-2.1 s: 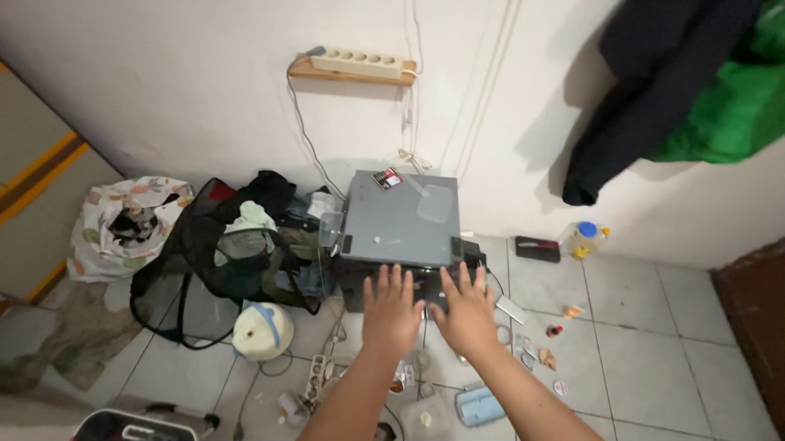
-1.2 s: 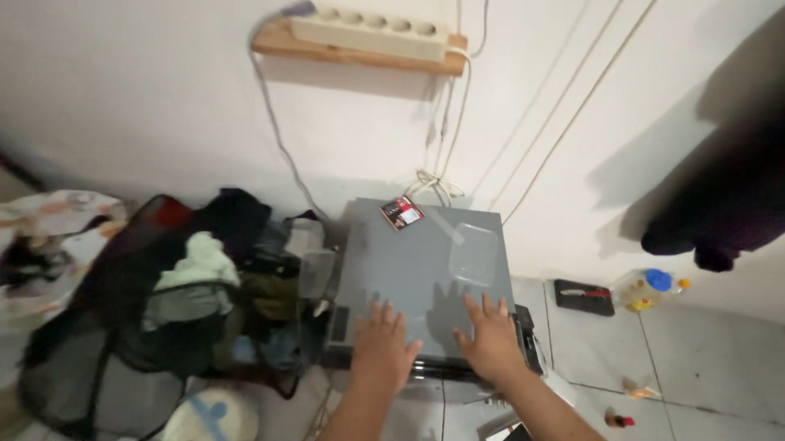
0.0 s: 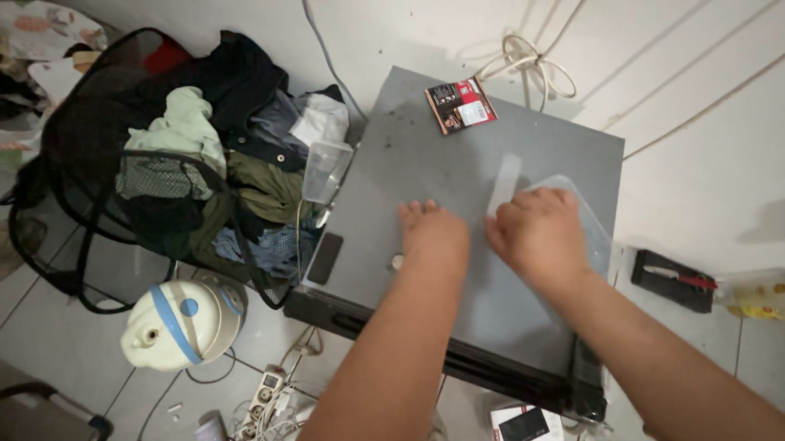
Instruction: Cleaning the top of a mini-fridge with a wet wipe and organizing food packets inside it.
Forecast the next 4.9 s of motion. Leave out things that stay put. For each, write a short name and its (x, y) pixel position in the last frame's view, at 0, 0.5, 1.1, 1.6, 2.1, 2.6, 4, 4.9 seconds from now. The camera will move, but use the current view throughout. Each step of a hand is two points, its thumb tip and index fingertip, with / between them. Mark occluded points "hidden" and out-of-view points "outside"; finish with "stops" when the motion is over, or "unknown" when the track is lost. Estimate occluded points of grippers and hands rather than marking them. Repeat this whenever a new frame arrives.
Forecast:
red and black coffee sachet: (460, 105) (451, 104) (434, 145) (615, 265) (638, 295) outside outside outside
clear plastic lid: (574, 227) (547, 206) (547, 206) (573, 236) (603, 255) outside outside outside
left hand: (449, 239)/(443, 220) (457, 241)/(448, 219) (449, 232)/(446, 206) (451, 233)/(446, 214) (448, 256)/(444, 212) outside/(473, 413) outside outside
right hand: (491, 221)/(508, 225) (441, 134)/(463, 93) (454, 165)/(459, 148) (639, 232)/(631, 251) (642, 264)/(635, 272) outside outside outside

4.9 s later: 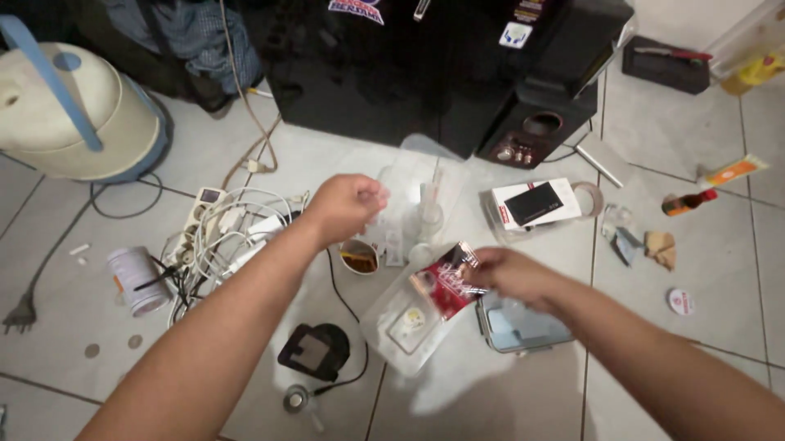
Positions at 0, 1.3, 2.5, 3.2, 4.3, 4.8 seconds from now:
red and black coffee sachet: (449, 279) (368, 194) (334, 226) stops
clear plastic lid: (415, 196) (413, 305) (409, 316) stops
brown paper cup: (358, 256) (358, 256) (373, 216) (405, 219) (419, 207) (424, 216)
bunch of orange and brown sauce packets: (358, 260) (358, 260) (364, 196) (367, 221) hidden hidden
left hand: (384, 203)/(386, 200) (364, 319)/(348, 306) (354, 197)/(350, 196) (356, 202)/(348, 194) (428, 230)/(419, 158) (424, 240)/(433, 156)
right hand: (463, 277)/(461, 277) (388, 199)/(390, 206) (360, 250)/(379, 216) (393, 253)/(410, 209) (404, 244)/(402, 209) (408, 238)/(417, 202)

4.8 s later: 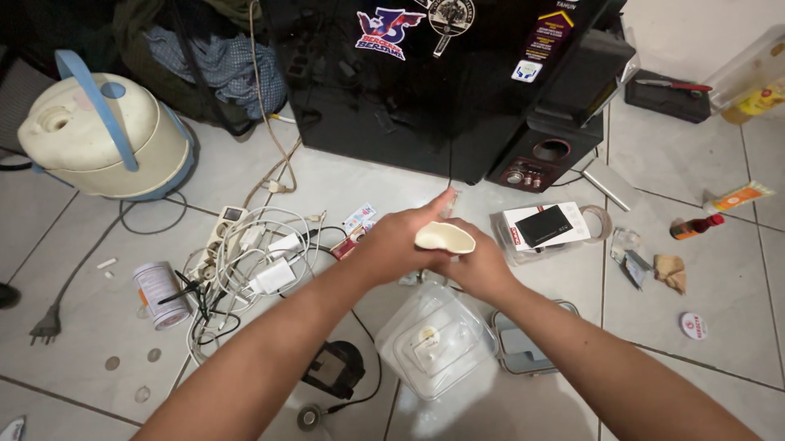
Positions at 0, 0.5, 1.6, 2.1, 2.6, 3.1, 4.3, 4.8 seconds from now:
brown paper cup: (444, 243) (446, 248) (489, 196) outside outside outside hidden hidden
left hand: (446, 267)/(453, 185) (449, 271)/(454, 188) (484, 278)/(477, 274) (615, 246)/(634, 274) outside outside (595, 273)/(590, 214) (435, 329)/(440, 266)
right hand: (429, 264)/(436, 228) (432, 271)/(437, 236) (499, 183)/(466, 206) (765, 237)/(720, 234) outside outside (614, 315)/(634, 257) (428, 349)/(443, 269)

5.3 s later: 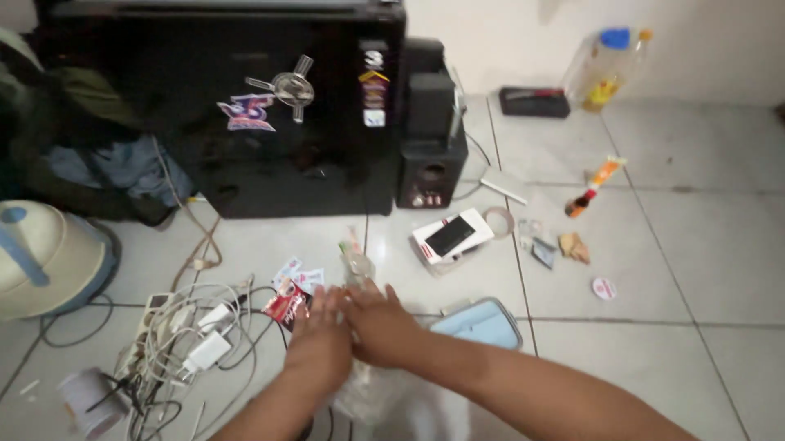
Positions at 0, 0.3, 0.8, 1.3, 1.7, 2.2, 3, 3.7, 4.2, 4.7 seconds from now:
clear plastic lid: (368, 394) (368, 394) (368, 394) (368, 394) (368, 394) (368, 394) (379, 349) (366, 362) (302, 315) (104, 179)
clear plastic container with round sticker: (365, 396) (365, 396) (365, 396) (365, 396) (365, 396) (365, 396) (379, 356) (366, 368) (305, 320) (120, 193)
left hand: (341, 343)/(345, 308) (349, 336)/(348, 309) (342, 318)/(340, 317) (276, 274)/(279, 266) (251, 298)/(249, 282) (298, 309)/(292, 309) (377, 343)/(372, 329) (371, 345)/(352, 348) (319, 301)/(328, 311) (174, 178)/(228, 195)
right hand: (350, 351)/(335, 301) (365, 340)/(350, 296) (392, 287)/(409, 289) (386, 264)/(368, 254) (343, 273)/(325, 261) (368, 292)/(367, 283) (416, 350)/(403, 328) (384, 356)/(400, 352) (327, 303)/(345, 294) (244, 189)/(255, 200)

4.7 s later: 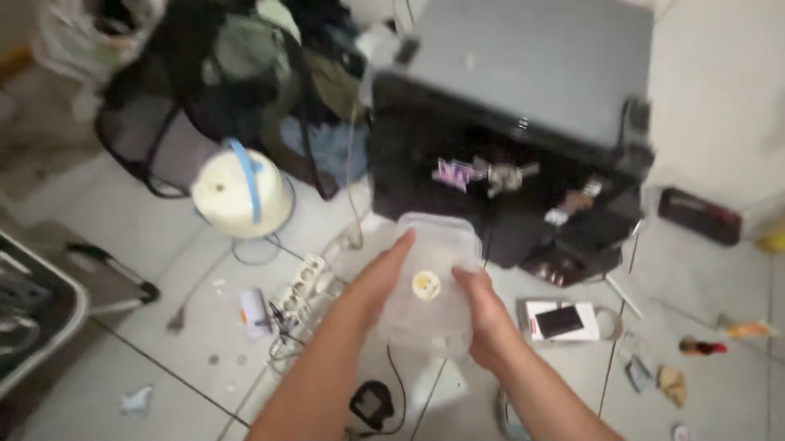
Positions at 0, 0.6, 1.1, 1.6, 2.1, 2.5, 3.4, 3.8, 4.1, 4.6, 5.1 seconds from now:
clear plastic lid: (428, 283) outside hidden hidden hidden hidden hidden outside outside outside outside
clear plastic container with round sticker: (427, 288) (6, 148) hidden hidden hidden hidden hidden outside outside outside outside
left hand: (409, 227)/(428, 240) (28, 82)/(205, 173) unknown
right hand: (458, 263)/(450, 258) (241, 89)/(281, 167) unknown

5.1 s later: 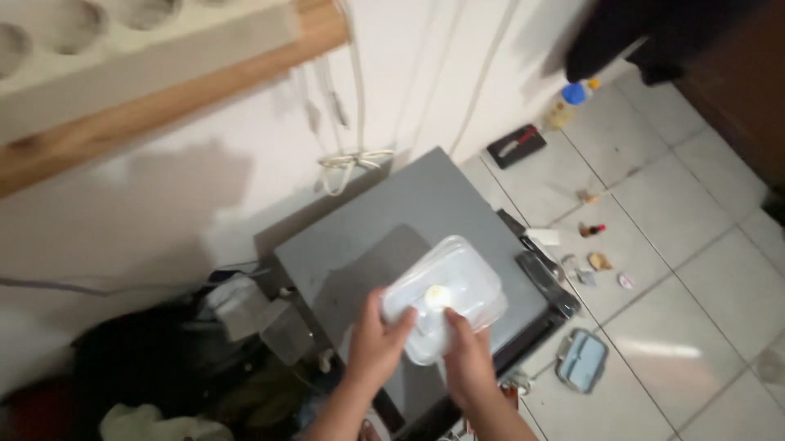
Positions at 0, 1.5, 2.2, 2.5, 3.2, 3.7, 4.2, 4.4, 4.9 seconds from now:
clear plastic lid: (443, 296) (567, 358) hidden hidden hidden hidden hidden hidden hidden
clear plastic container with round sticker: (442, 303) (566, 359) hidden hidden hidden hidden hidden hidden hidden
left hand: (411, 312)/(392, 295) (571, 392)/(570, 372) outside outside outside outside outside outside outside
right hand: (451, 316)/(460, 296) (583, 394)/(591, 399) outside outside outside outside outside outside outside

